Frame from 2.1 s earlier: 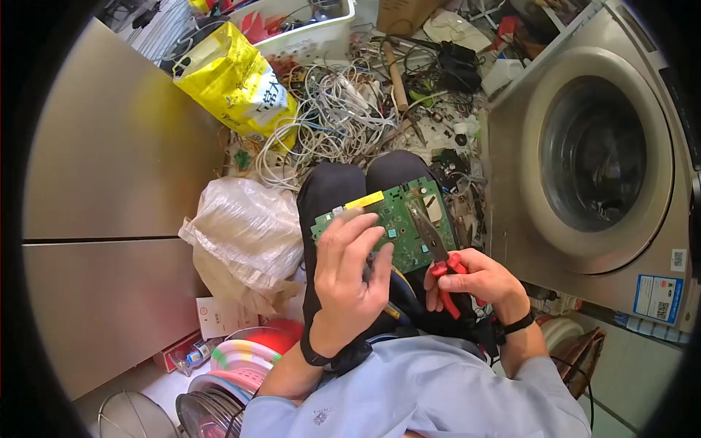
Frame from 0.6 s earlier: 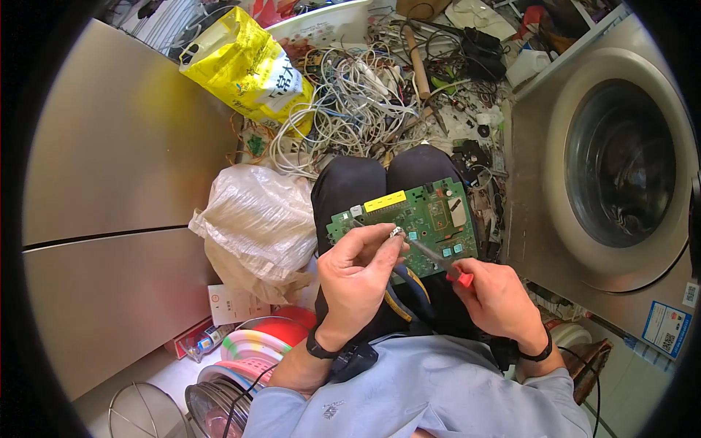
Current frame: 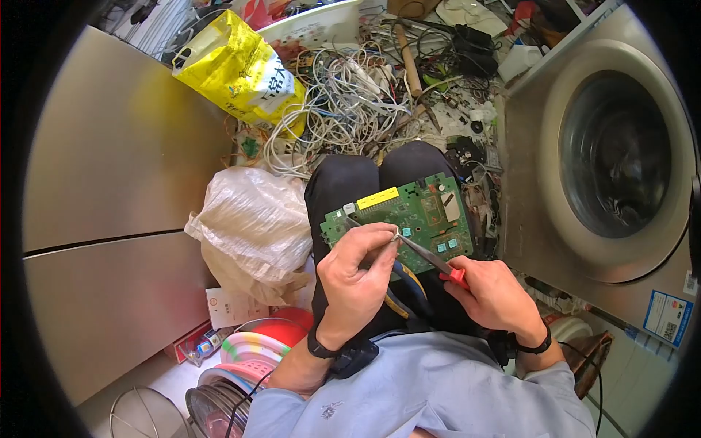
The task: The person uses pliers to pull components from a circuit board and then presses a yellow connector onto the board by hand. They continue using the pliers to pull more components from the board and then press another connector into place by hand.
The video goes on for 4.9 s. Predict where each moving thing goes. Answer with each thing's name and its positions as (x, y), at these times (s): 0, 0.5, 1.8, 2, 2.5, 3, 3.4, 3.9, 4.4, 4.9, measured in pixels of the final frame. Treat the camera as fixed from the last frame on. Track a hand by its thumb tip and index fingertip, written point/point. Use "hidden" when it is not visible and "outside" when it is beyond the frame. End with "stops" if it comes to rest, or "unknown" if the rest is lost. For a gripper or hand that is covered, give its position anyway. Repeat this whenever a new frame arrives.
red-handled needle-nose pliers: (449, 270) (453, 270) (461, 265) (461, 263) (464, 260) (465, 261) (469, 264) (474, 264) stops
small white and silver component: (395, 233) (397, 240) (411, 230) (411, 229) (406, 223) (408, 229) (418, 230) (412, 232) (407, 233) hidden
small copper contact piece: hidden hidden hidden hidden hidden (402, 222) (407, 217) (414, 210) stops
left hand: (389, 244)/(389, 235) (391, 248)/(397, 229) (406, 237)/(409, 222) (406, 237)/(407, 221) (404, 230)/(405, 213) (404, 233)/(403, 219) (408, 237)/(412, 224) (405, 236)/(410, 226) (403, 237)/(409, 220) (425, 269)/(432, 255)
right hand: (448, 290)/(455, 276) (450, 281)/(462, 273) (461, 277)/(465, 265) (464, 272)/(469, 264) (466, 265)/(473, 263) (471, 266)/(477, 263) (473, 272)/(480, 269) stops

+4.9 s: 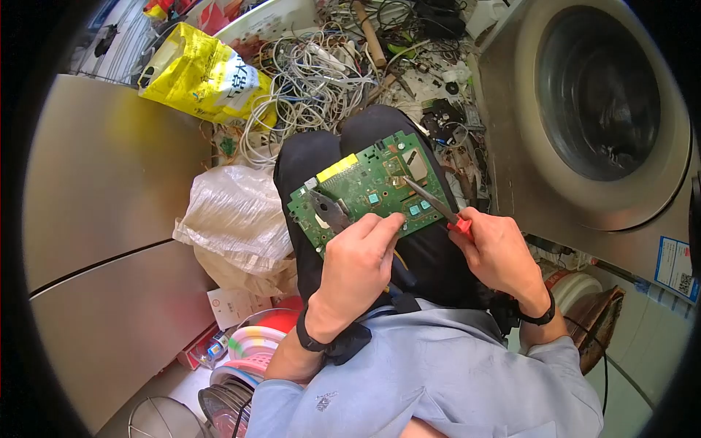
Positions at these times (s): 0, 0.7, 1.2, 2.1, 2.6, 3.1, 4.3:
red-handled needle-nose pliers: (456, 220) (464, 219) (448, 212) (404, 209) (410, 211) (414, 209) (445, 211)
small white and silver component: hidden hidden (348, 203) (288, 212) (296, 213) (304, 207) hidden
left hand: (393, 234)/(397, 218) (392, 231)/(402, 222) (333, 203)/(343, 183) (281, 222)/(292, 188) (275, 213)/(297, 197) (291, 210)/(309, 192) (369, 216)/(372, 196)
right hand: (454, 235)/(463, 230) (459, 233)/(469, 227) (444, 231)/(450, 218) (401, 226)/(405, 213) (405, 228)/(410, 216) (411, 224)/(416, 213) (442, 226)/(450, 215)

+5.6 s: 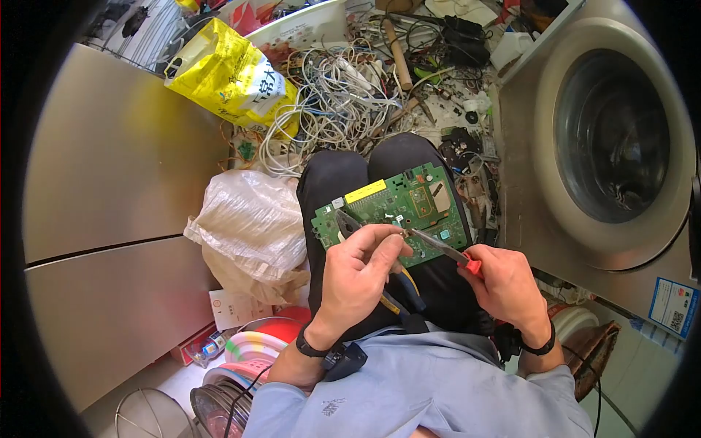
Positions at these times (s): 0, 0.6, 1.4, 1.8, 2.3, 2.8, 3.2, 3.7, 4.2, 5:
red-handled needle-nose pliers: (466, 262) (459, 258) (460, 257) (456, 267) (458, 284) (456, 278) (464, 258) (461, 258) (473, 257) (476, 255)
left hand: (395, 238)/(401, 234) (394, 241)/(396, 231) (409, 243)/(409, 239) (407, 237)/(413, 233) (415, 242)/(417, 239) (416, 238)/(419, 234) (421, 234)/(421, 235) (414, 231)/(419, 231) (411, 226)/(413, 224) (422, 225)/(416, 229)
right hand: (464, 273)/(470, 260) (471, 267)/(470, 258) (470, 264)/(471, 259) (454, 279)/(462, 272) (453, 315)/(464, 325) (447, 302)/(453, 309) (468, 267)/(475, 261) (464, 268)/(471, 262) (475, 266)/(481, 258) (485, 264)/(487, 254)

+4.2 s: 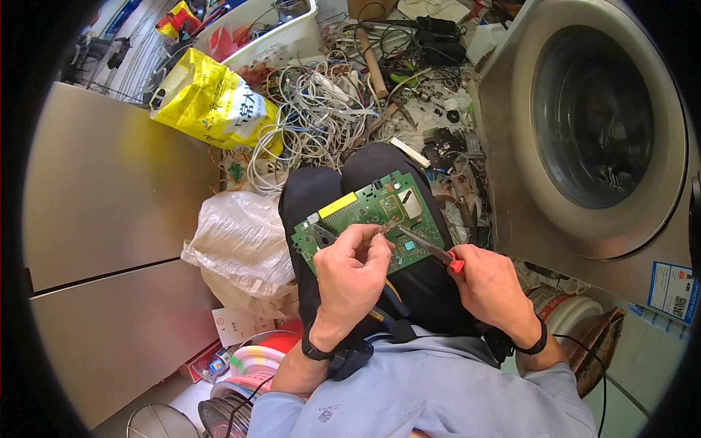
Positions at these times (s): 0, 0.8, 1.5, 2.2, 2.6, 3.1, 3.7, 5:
red-handled needle-nose pliers: (449, 260) (452, 257) (459, 262) (468, 258) (479, 204) (462, 179) (467, 185) (458, 218)
small copper contact piece: (388, 228) (397, 229) (410, 235) (417, 222) hidden hidden hidden hidden
left hand: (378, 235)/(381, 233) (389, 233)/(384, 238) (397, 239)/(404, 239) (405, 226)/(410, 223) (310, 203)/(309, 197) (292, 191)/(295, 190) (308, 185)/(309, 181) (373, 234)/(372, 222)
right hand: (452, 268)/(457, 260) (463, 265)/(463, 255) (454, 277)/(459, 265) (463, 276)/(468, 265) (478, 214)/(482, 212) (464, 187)/(467, 190) (459, 193)/(469, 196) (453, 231)/(455, 216)

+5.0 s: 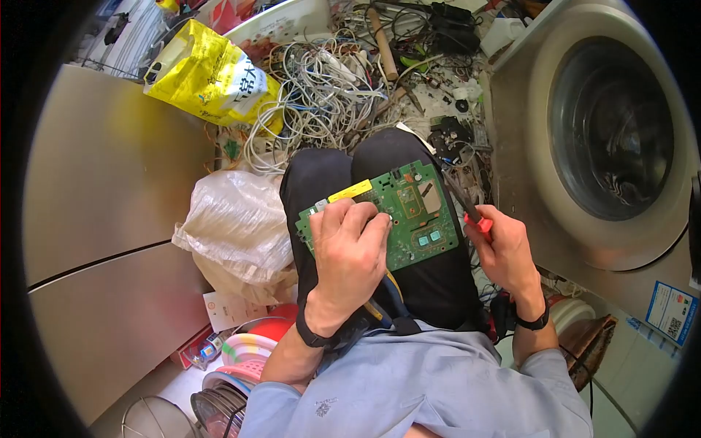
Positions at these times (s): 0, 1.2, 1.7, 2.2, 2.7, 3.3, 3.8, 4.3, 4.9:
red-handled needle-nose pliers: (475, 217) (450, 229) (442, 242) (434, 262) (431, 266) (433, 268) (429, 271) (428, 269) (424, 274)
small white and silver component: hidden (409, 252) (374, 233) (364, 230) (370, 232) (374, 234) (376, 231) stops
left hand: (386, 228)/(387, 216) (402, 264)/(399, 253) (365, 243)/(371, 241) (345, 239)/(353, 234) (355, 243)/(361, 236) (365, 244)/(373, 236) (364, 242)/(374, 234) (363, 239)/(374, 233) (377, 244)/(380, 224)
right hand: (469, 230)/(472, 215) (416, 256)/(424, 239) (423, 259)/(427, 238) (437, 273)/(437, 258) (434, 275)/(436, 265) (434, 276)/(436, 266) (425, 288)/(434, 278) (421, 290)/(430, 277) (417, 296)/(424, 294)

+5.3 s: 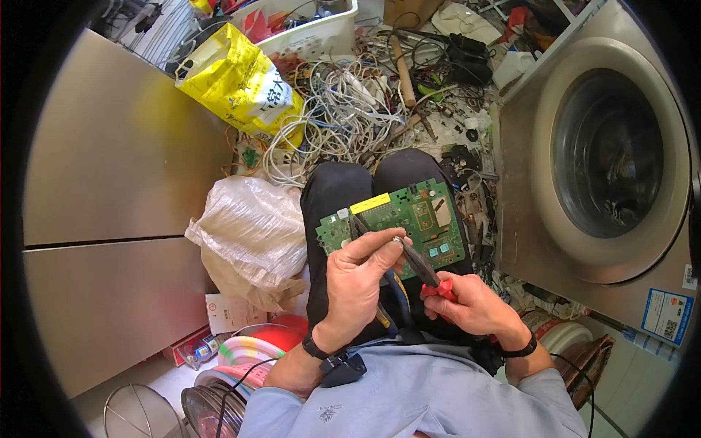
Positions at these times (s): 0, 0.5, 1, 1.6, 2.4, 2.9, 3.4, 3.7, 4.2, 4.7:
red-handled needle-nose pliers: (434, 283) (438, 283) (440, 282) (444, 280) (456, 273) (446, 299) (441, 293) (440, 290) (446, 285) (448, 284)
small white and silver component: (398, 240) (400, 240) (402, 242) (400, 242) (415, 234) (394, 275) (386, 265) (390, 260) (403, 279) (407, 277)
left hand: (395, 247)/(400, 231) (396, 246)/(403, 233) (397, 247)/(404, 238) (388, 245)/(396, 238) (362, 243)/(362, 222) (391, 282)/(393, 268) (377, 270)/(383, 264) (385, 266)/(390, 260) (394, 274)/(407, 277) (397, 270)/(408, 273)
right hand: (426, 302)/(428, 298) (430, 302)/(436, 291) (437, 298)/(444, 285) (438, 294)/(446, 285) (451, 289)/(459, 278) (443, 314)/(451, 302) (438, 307)/(444, 295) (440, 307)/(443, 294) (451, 293)/(448, 277) (454, 288)/(453, 279)

